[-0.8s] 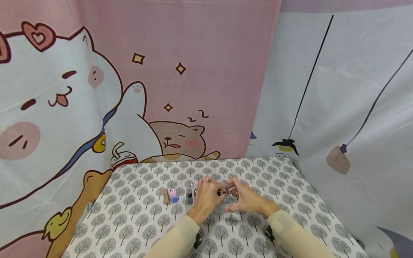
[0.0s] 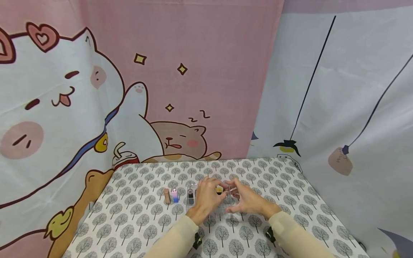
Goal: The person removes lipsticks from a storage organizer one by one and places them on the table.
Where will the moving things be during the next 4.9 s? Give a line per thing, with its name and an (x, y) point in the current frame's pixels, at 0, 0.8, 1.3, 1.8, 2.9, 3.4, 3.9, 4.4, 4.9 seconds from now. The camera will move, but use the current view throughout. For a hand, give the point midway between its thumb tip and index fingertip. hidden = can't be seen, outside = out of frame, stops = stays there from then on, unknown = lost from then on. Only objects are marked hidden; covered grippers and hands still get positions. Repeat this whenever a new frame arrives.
reddish-brown lipstick with clear case: hidden (225, 186) (220, 181) (210, 178) (187, 172) (179, 172) (170, 176) (161, 177) (159, 182)
left hand: (231, 191) (231, 185) (226, 180) (216, 177) (192, 171) (183, 171) (173, 172) (165, 175) (161, 180)

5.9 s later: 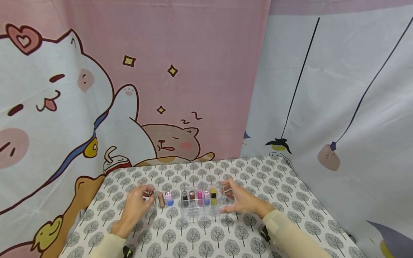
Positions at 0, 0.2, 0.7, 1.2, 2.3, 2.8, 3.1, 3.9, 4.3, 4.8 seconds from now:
left hand: (157, 194) (158, 195) (158, 196) (157, 192) (185, 193) (190, 194) (190, 196) (189, 192) (190, 189) (190, 186)

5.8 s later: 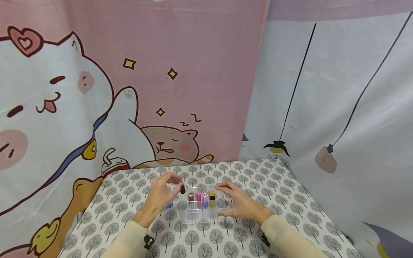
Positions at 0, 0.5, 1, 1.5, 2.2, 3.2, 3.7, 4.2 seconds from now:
black lipstick: (182, 188) (178, 184) (170, 182) (159, 180) (147, 185) (144, 196) (144, 201) (145, 202)
left hand: (185, 183) (181, 179) (172, 177) (160, 175) (149, 180) (146, 189) (147, 194) (147, 196)

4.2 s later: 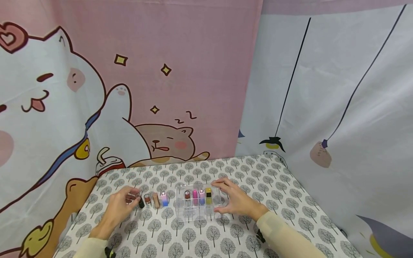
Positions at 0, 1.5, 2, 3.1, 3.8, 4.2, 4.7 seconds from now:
left hand: (143, 195) (166, 184) (184, 189) (194, 195) (194, 194) stops

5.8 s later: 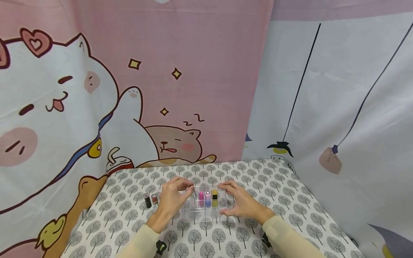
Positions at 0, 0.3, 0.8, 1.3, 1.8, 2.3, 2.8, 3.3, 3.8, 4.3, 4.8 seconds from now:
dark red lipstick with silver top: (193, 188) (190, 188) (183, 189) (179, 190) (175, 192) (171, 196) (169, 199) (169, 200) (168, 203) stops
left hand: (197, 187) (193, 187) (186, 188) (182, 189) (178, 192) (175, 196) (174, 199) (175, 203) (175, 205) (174, 205) (175, 202)

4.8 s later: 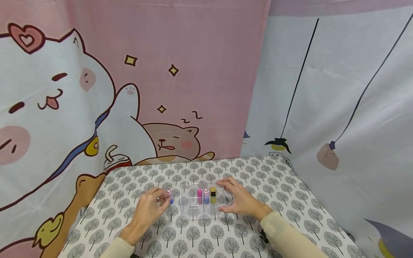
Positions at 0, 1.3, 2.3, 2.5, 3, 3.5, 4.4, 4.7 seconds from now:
left hand: (173, 199) (191, 192) (205, 192) (206, 193) (205, 193) (205, 192) (204, 187) (204, 186)

